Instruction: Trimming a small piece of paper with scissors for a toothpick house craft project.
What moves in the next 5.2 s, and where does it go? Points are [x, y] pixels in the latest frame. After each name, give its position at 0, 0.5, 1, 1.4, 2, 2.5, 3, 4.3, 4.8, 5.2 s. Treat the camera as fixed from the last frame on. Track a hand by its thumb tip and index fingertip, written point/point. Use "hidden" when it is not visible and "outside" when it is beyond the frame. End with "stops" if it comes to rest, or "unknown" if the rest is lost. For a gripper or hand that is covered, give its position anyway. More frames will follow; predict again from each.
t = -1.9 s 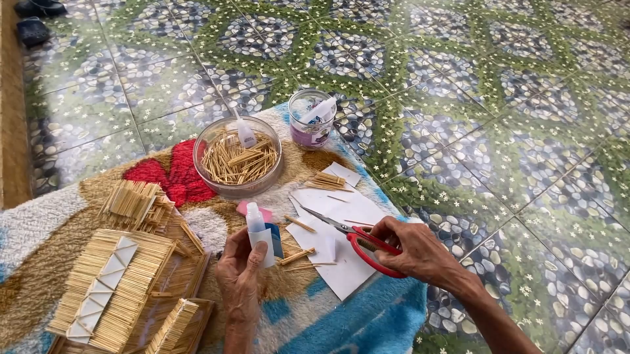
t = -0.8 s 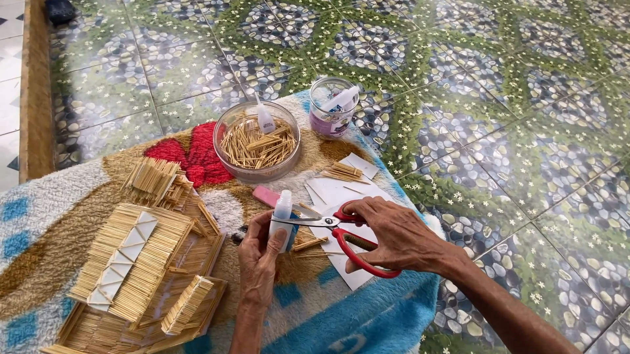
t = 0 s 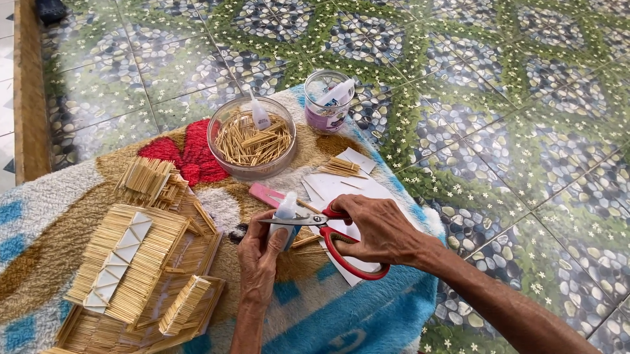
red-handled scissors: [325, 224] [328, 229] [325, 228] [329, 232] [325, 229] [325, 228] [324, 229] [327, 224] [333, 220] [339, 217]
left hand: [289, 236]/[280, 213] [285, 233]/[282, 216] [286, 233]/[285, 219] [287, 233]/[286, 218] [285, 234]/[287, 222] [287, 232]/[291, 223] [287, 233]/[290, 220] [279, 225]/[286, 213] [268, 223]/[274, 211] [275, 224]/[277, 211]
right hand: [334, 244]/[333, 215] [336, 248]/[338, 228] [330, 247]/[332, 225] [336, 252]/[336, 229] [329, 245]/[334, 228] [327, 253]/[331, 224] [327, 246]/[335, 228] [327, 266]/[331, 217] [335, 258]/[341, 218] [339, 238]/[346, 217]

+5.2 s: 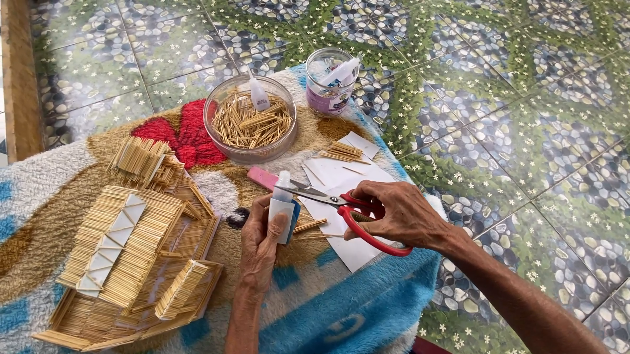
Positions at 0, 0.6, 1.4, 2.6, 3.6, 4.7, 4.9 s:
red-handled scissors: [344, 206] [339, 211] [340, 212] [343, 217] [338, 224] stops
small glue bottle with blue and white paper label: [282, 208] [280, 206] [282, 216] [293, 211] [296, 215] stops
left hand: [278, 211]/[281, 198] [278, 211]/[284, 204] [271, 220]/[296, 216] [295, 220]/[297, 210] [297, 222]/[299, 213] [296, 217]/[301, 217] [295, 217]/[300, 221]
right hand: [343, 226]/[351, 206] [341, 245]/[350, 206] [348, 246]/[342, 207] [344, 250]/[350, 216] [334, 259]/[349, 236] [336, 245]/[341, 228] [336, 246]/[342, 229]

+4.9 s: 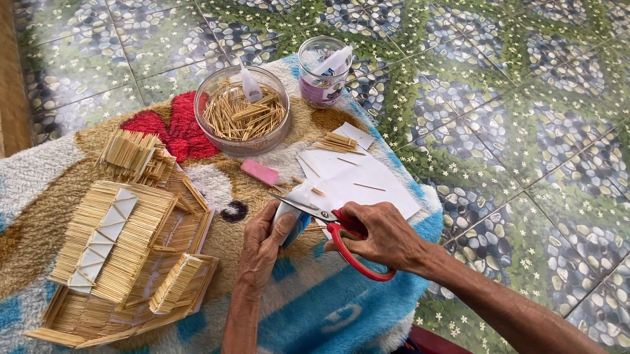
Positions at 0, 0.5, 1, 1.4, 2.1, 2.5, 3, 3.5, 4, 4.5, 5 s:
red-handled scissors: [333, 221] [331, 220] [332, 222] [357, 215] [354, 220] [343, 215] [341, 217] [341, 215] [348, 218] [347, 215] [343, 212]
left hand: [291, 212]/[297, 216] [293, 219]/[299, 206] [291, 219]/[299, 207] [287, 211]/[292, 210] [286, 210]/[291, 204] [290, 216]/[300, 211] [318, 241]/[288, 193] [261, 222]/[284, 193] [288, 218]/[295, 201] [288, 217]/[294, 208] [290, 217]/[295, 209]
right hand: [333, 241]/[338, 224] [331, 255]/[348, 234] [333, 253]/[348, 236] [352, 264]/[367, 216] [355, 246]/[365, 234] [348, 251]/[355, 225] [339, 246]/[356, 237] [339, 246]/[356, 234] [349, 247]/[360, 233] [349, 249]/[353, 221] [344, 248]/[348, 215]

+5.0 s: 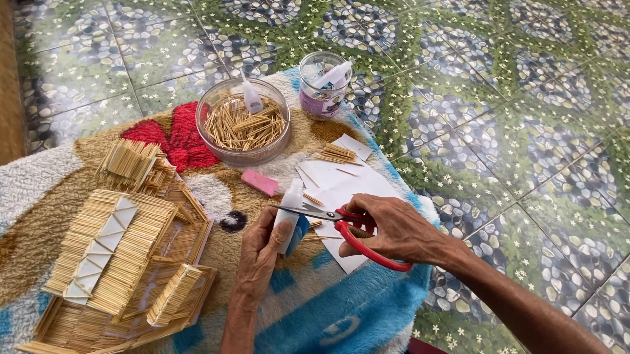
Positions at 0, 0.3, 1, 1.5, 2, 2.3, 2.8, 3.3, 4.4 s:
red-handled scissors: [342, 220] [341, 223] [331, 219] [330, 227] [332, 231] [332, 235] [332, 234] [326, 227] [328, 222]
small glue bottle with blue and white paper label: [290, 217] [290, 216] [291, 218] [289, 223] [293, 226] [291, 228] [291, 226] [290, 219] [277, 210]
left hand: [289, 225]/[293, 217] [284, 223]/[295, 214] [291, 222]/[296, 217] [286, 217]/[297, 224] [291, 222]/[298, 228] [291, 220]/[298, 227] [285, 219]/[299, 225] [300, 227]/[276, 207] [272, 217]/[273, 211]
right hand: [343, 256]/[346, 223] [354, 248]/[349, 235] [332, 255]/[337, 223] [329, 250]/[340, 237] [326, 260]/[347, 246] [328, 254]/[348, 253] [329, 256]/[347, 251] [324, 252]/[344, 251] [341, 273]/[335, 224]

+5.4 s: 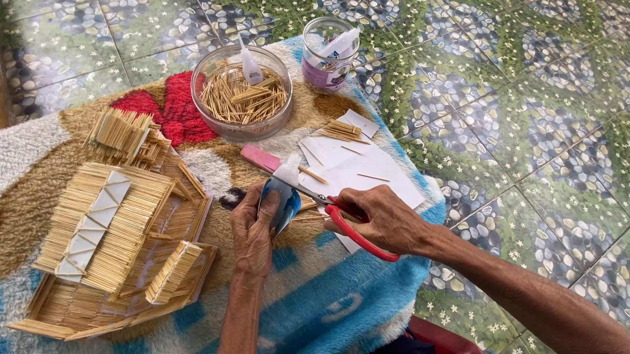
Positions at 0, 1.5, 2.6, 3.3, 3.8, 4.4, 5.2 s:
red-handled scissors: [331, 206] [330, 210] [333, 210] [337, 204] [337, 203] [345, 208] [342, 208]
small glue bottle with blue and white paper label: [282, 195] [287, 203] [289, 206] [284, 199] [280, 187] [282, 192] [274, 196]
left hand: [273, 194]/[282, 189] [288, 197]/[288, 197] [289, 204]/[295, 197] [283, 199]/[288, 193] [300, 197]/[264, 174] [293, 201]/[274, 184] [274, 191]/[271, 187]
right hand: [334, 221]/[336, 213] [324, 229]/[348, 227] [327, 233]/[348, 229] [334, 258]/[346, 201] [340, 240]/[353, 216] [351, 254]/[358, 217] [342, 255]/[355, 215]

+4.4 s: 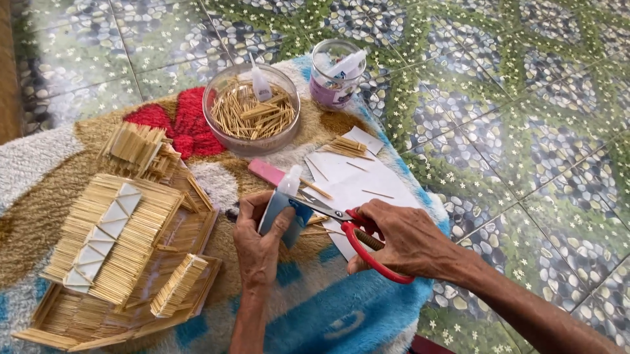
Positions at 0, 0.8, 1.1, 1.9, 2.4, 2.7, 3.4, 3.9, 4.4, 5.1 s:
red-handled scissors: [348, 222] [344, 222] [331, 221] [327, 226] [325, 223] [328, 229] stops
small glue bottle with blue and white paper label: [285, 206] [278, 209] [277, 211] [278, 214] [284, 217] [286, 222] [291, 220] [294, 224] stops
left hand: [296, 215]/[277, 197] [277, 204]/[274, 201] [283, 208]/[280, 204] [282, 205]/[274, 201] [289, 209]/[280, 205] stops
right hand: [353, 270]/[360, 231] [343, 269]/[357, 229] [325, 267]/[341, 226] [322, 260]/[345, 242] [315, 254]/[338, 239] [315, 253]/[340, 246] [318, 249]/[342, 246] [322, 258]/[338, 250] [320, 253]/[340, 251] [321, 250]/[341, 249]

